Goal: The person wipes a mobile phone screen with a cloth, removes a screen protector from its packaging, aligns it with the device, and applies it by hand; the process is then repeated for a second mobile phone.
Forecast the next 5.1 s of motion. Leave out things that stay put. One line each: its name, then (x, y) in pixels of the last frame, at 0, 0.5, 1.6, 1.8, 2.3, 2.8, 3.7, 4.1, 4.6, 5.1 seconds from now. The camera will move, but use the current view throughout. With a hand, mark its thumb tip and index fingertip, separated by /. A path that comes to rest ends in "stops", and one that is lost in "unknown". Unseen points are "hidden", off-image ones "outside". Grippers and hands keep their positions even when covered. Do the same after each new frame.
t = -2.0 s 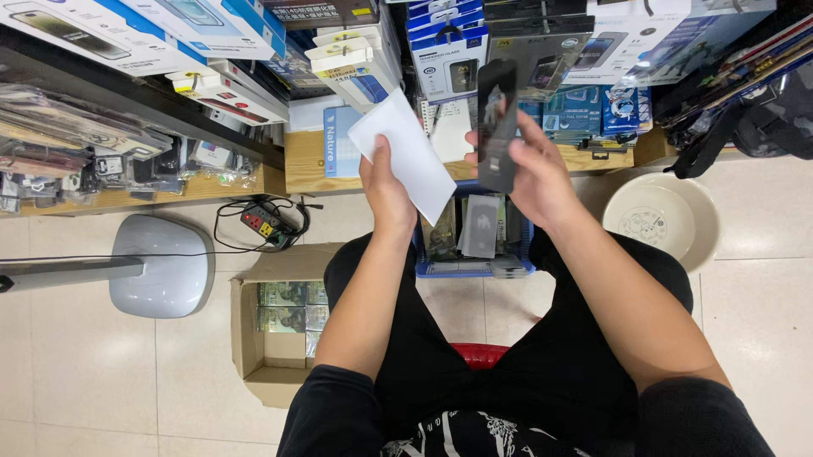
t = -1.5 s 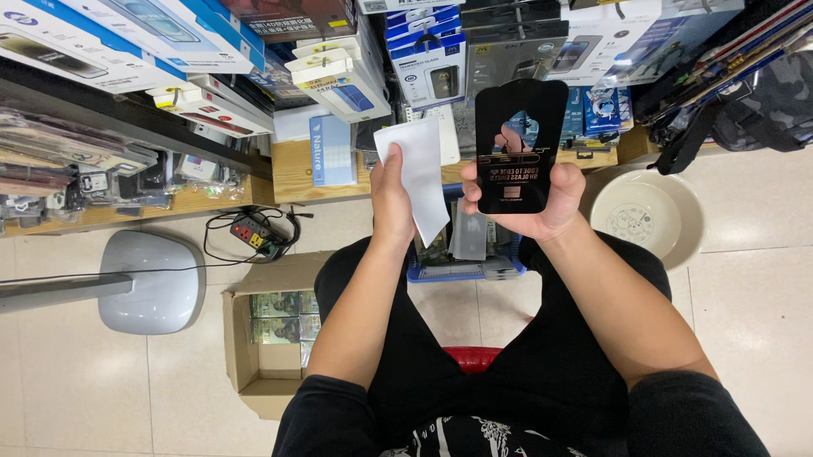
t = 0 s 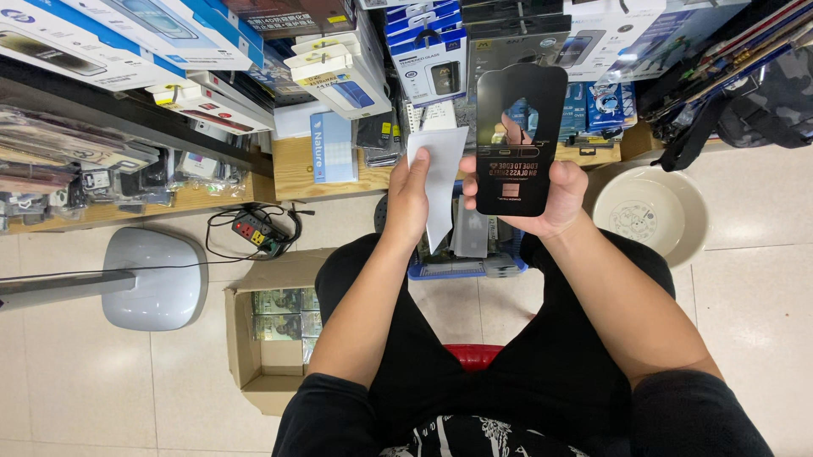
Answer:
black glass screen protector: (518, 142) (517, 134) (517, 141) (520, 143) (526, 138) (523, 126) (510, 133) (482, 114) (455, 145) (452, 140)
left hand: (432, 148)/(453, 152) (429, 149)/(448, 155) (440, 154)/(460, 162) (442, 155)/(462, 163) (441, 158)/(457, 157) (439, 156)/(452, 179) (434, 149)/(428, 149) (425, 148)/(416, 146) (401, 140)/(408, 130) (389, 134)/(396, 124)
right hand: (561, 175)/(503, 119) (560, 165)/(499, 115) (560, 176)/(500, 123) (561, 179)/(503, 121) (566, 173)/(509, 119) (568, 151)/(503, 111) (550, 172)/(497, 111) (467, 157)/(524, 90) (463, 165)/(477, 118) (464, 172)/(499, 115)

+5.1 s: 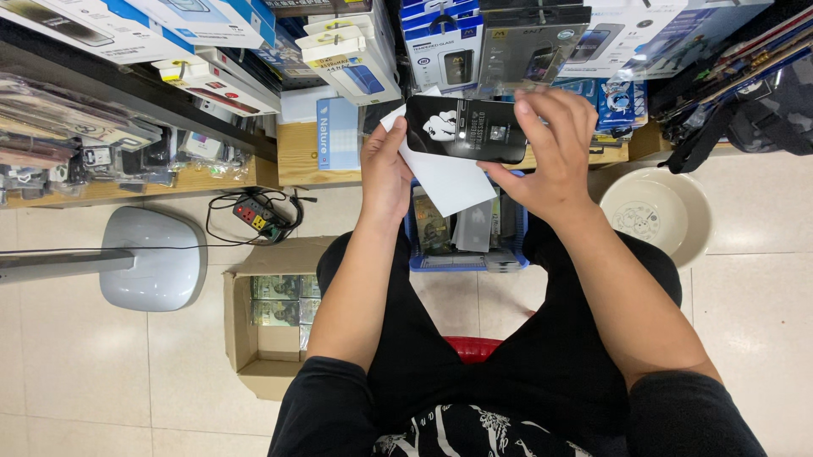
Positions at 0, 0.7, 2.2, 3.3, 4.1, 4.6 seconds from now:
black glass screen protector: (465, 128) (468, 124) (468, 124) (548, 96) (549, 98) (458, 90)
white paper sleeve: (445, 171) (445, 171) (444, 170) (465, 142) (476, 150) (474, 163)
left hand: (400, 120)/(408, 111) (401, 121)/(409, 112) (401, 123)/(409, 114) (469, 152)/(467, 144) (479, 154)/(479, 141) (466, 145)/(461, 138)
right hand: (477, 161)/(517, 103) (482, 149)/(527, 90) (480, 146)/(523, 91) (516, 125)/(556, 62) (497, 130)/(574, 72) (514, 136)/(516, 105)

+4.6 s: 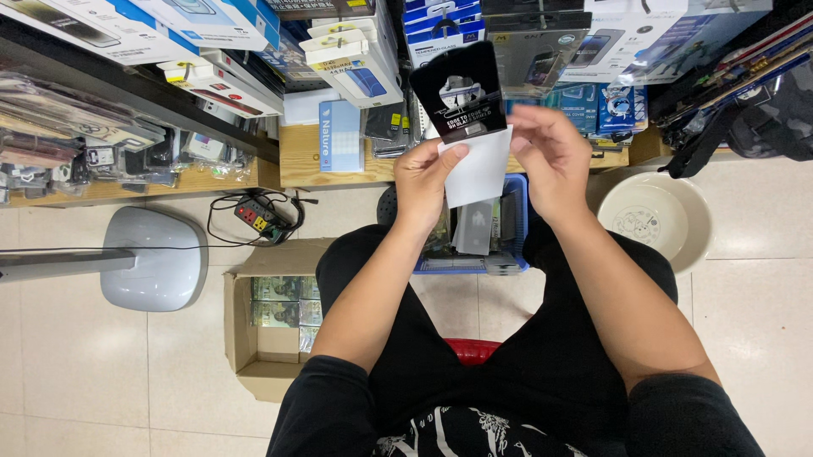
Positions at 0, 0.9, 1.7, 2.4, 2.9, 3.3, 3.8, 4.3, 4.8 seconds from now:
black glass screen protector: (460, 94) (488, 103) hidden hidden hidden hidden hidden hidden hidden
white paper sleeve: (475, 166) (467, 171) (428, 223) stops
white paper sleeve: (473, 228) (473, 228) (473, 228) (473, 228) (473, 228) (473, 228) (478, 222) (458, 212) (440, 141)
left hand: (467, 149)/(462, 142) (466, 155)/(459, 145) (419, 126)/(420, 122) (406, 112)/(414, 112) (404, 114)/(414, 114) (413, 121)/(422, 121) (417, 115)/(423, 116) (406, 113)/(394, 100) (444, 121)/(445, 132)
right hand: (514, 141)/(516, 109) (507, 134)/(521, 119) (484, 149)/(480, 142) (432, 240)/(420, 225) (446, 221)/(450, 219) (447, 225)/(447, 235) (469, 238)/(498, 232) (462, 215)/(463, 207) (450, 188)/(449, 190)

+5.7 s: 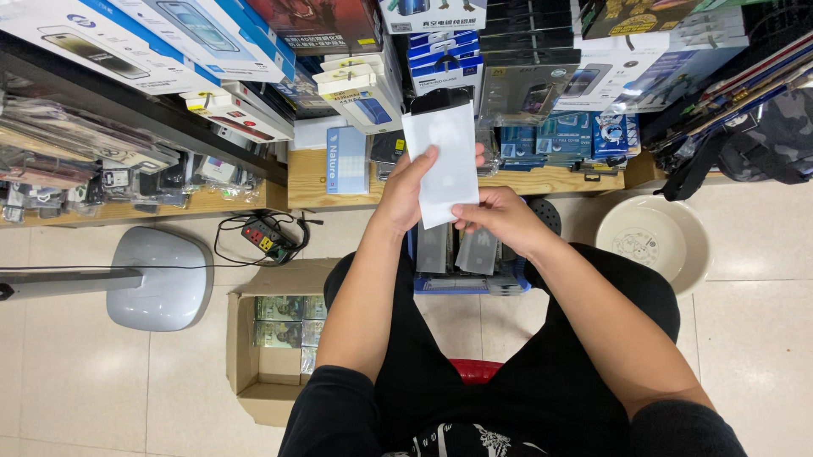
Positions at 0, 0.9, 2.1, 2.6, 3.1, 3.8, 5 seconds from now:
white paper sleeve: (443, 165) (527, 259) (470, 254) (469, 257) (418, 235) (433, 244) (457, 255)
black glass screen protector: (441, 99) (588, 155) (470, 192) (470, 194) (416, 166) (446, 181) (464, 201)
left hand: (441, 144)/(463, 137) (509, 235)/(560, 245) (440, 168)/(495, 172) (447, 173)/(497, 175) (380, 147)/(443, 145) (414, 157)/(466, 153) (436, 161)/(469, 170)
right hand: (454, 212)/(453, 212) (664, 113)/(624, 80) (552, 140)/(521, 111) (501, 197)/(493, 138) (427, 271)/(406, 227) (435, 255)/(415, 203) (460, 227)/(438, 177)

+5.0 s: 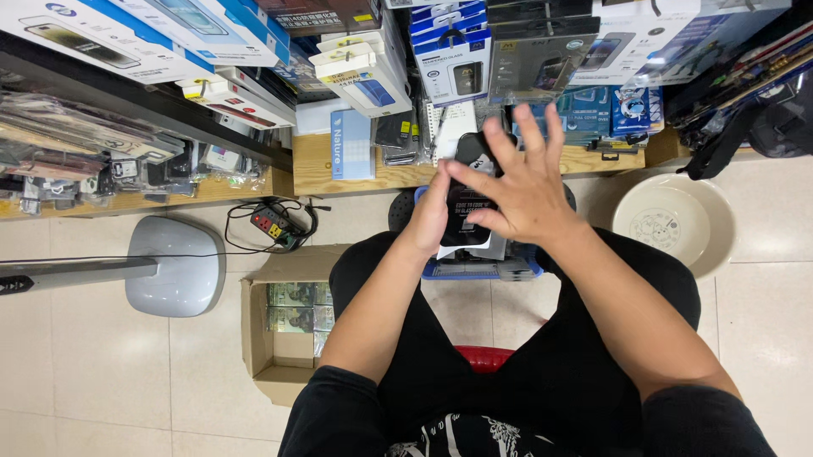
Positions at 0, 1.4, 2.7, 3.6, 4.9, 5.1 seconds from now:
white paper sleeve: (462, 249) (464, 240) (425, 208) (445, 210) (458, 203) (472, 210)
black glass screen protector: (470, 190) (452, 173) (405, 153) (430, 164) (480, 193) (491, 203)
left hand: (439, 150)/(476, 157) (428, 144)/(471, 139) (368, 132)/(383, 100) (391, 136)/(414, 123) (453, 151)/(476, 119) (484, 170)/(501, 130)
right hand: (465, 220)/(441, 168) (500, 193)/(475, 134) (469, 243)/(441, 196) (457, 244)/(435, 206) (503, 229)/(458, 186) (524, 200)/(476, 160)

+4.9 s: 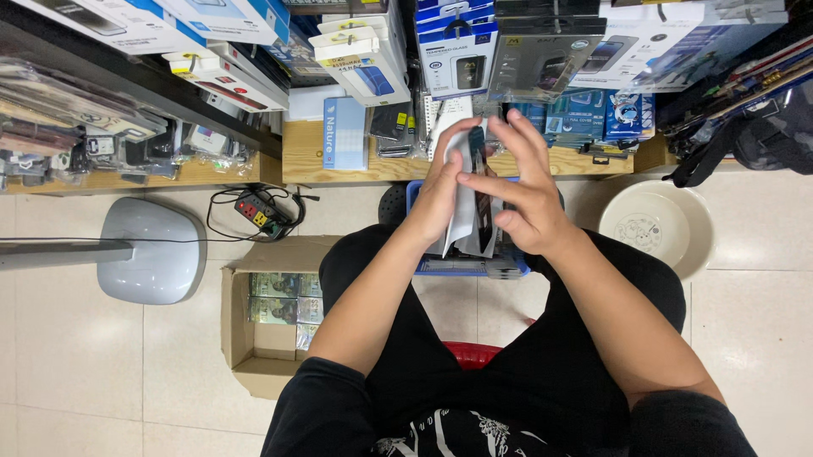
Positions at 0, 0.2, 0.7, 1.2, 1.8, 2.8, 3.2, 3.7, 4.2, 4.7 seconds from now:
white paper sleeve: (459, 197) (472, 205) (465, 183) (476, 178) (466, 152) (454, 148) (474, 187) (508, 228) (498, 208) (436, 172)
black glass screen protector: (481, 188) (491, 199) (479, 171) (500, 185) (524, 169) (565, 156) (535, 168) (572, 144) (580, 141) (570, 146)
left hand: (457, 143)/(480, 112) (487, 165)/(504, 125) (493, 175)/(473, 112) (509, 224)/(474, 124) (500, 200)/(463, 114) (478, 170)/(455, 115) (488, 226)/(477, 136) (516, 249)/(531, 175) (510, 237)/(502, 168) (438, 157)/(421, 113)
right hand: (505, 225)/(460, 180) (528, 197)/(480, 154) (513, 203)/(478, 153) (560, 162)/(498, 129) (565, 159)/(522, 109) (635, 108)/(556, 86) (593, 121)/(510, 99) (644, 93)/(569, 74) (652, 93)/(578, 69) (639, 97)/(564, 80)

